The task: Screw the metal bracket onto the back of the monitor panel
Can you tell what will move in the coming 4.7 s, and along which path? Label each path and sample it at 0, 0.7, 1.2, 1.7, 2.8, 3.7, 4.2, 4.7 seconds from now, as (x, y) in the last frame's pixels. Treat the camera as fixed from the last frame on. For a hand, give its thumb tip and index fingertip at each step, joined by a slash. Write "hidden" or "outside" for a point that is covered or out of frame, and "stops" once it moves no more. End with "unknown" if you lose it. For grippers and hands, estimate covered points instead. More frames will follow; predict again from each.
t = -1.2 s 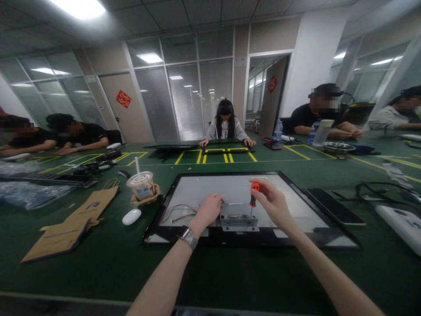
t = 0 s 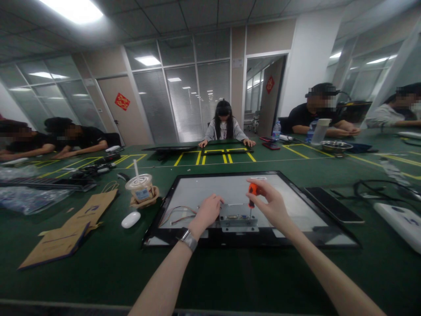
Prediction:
orange-handled screwdriver: (252, 198) (240, 202) (239, 202) (239, 203) (236, 200) (235, 202) (234, 204) (236, 205)
right hand: (248, 193)/(246, 182) (244, 198)/(243, 181) (242, 199)/(240, 185) (242, 193)/(239, 192) (233, 189)/(233, 188) (240, 186)/(234, 189) (239, 189)/(235, 193) (238, 188)/(236, 194)

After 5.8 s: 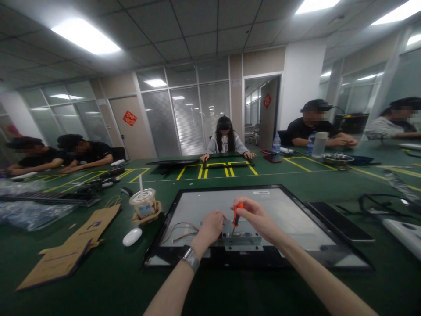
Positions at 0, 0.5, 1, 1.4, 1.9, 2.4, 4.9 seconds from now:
right hand: (236, 209)/(233, 207) (239, 207)/(236, 206) (238, 208)/(234, 210) (239, 203)/(237, 205) (239, 206)/(237, 209) (237, 204)/(235, 207) (232, 215)/(229, 199)

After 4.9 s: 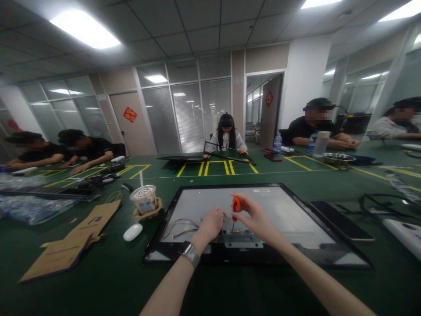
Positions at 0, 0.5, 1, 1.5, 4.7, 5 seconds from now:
right hand: (233, 212)/(231, 196) (234, 211)/(231, 197) (234, 214)/(232, 200) (236, 211)/(232, 199) (238, 212)/(232, 208) (240, 211)/(229, 203)

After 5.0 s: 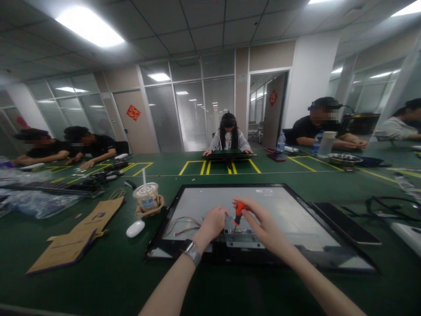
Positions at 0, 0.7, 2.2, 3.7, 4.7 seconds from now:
orange-handled screwdriver: (237, 218) (238, 215) (255, 209) (256, 211) (256, 213)
right hand: (242, 211)/(232, 202) (241, 213)/(235, 199) (252, 202)/(252, 193) (260, 193)/(254, 198) (255, 198)/(250, 198)

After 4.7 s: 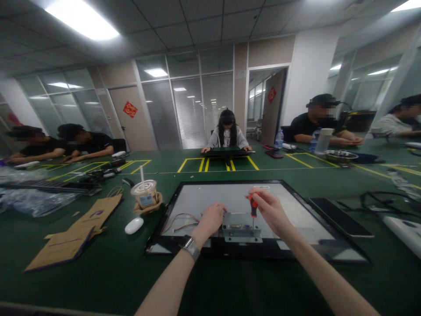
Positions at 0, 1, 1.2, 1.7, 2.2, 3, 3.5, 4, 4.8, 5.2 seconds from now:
right hand: (253, 194)/(248, 194) (248, 199)/(250, 193) (248, 198)/(251, 193) (251, 196)/(245, 191) (246, 202)/(244, 194) (248, 200)/(243, 190) (246, 205)/(242, 191) (247, 205)/(245, 192) (256, 207)/(250, 190) (255, 206)/(249, 187)

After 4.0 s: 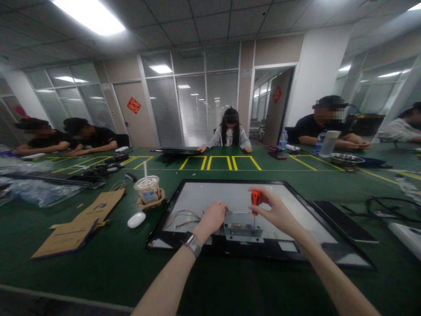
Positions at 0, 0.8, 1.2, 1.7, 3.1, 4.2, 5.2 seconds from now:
orange-handled screwdriver: (255, 207) (260, 205) (260, 205) (269, 191) hidden hidden (270, 209)
metal bracket: (243, 227) (243, 227) (243, 227) (243, 227) (241, 216) (244, 225) (244, 227)
left hand: (223, 210)/(228, 212) (223, 209)/(228, 212) (222, 209)/(228, 212) (222, 209)/(228, 212) (228, 222)/(228, 202) (229, 235)/(231, 212) (236, 227)/(235, 207)
right hand: (250, 204)/(248, 192) (259, 207)/(254, 190) (258, 206)/(252, 186) (272, 197)/(262, 183) (259, 221)/(251, 207) (264, 231)/(257, 216) (270, 214)/(270, 209)

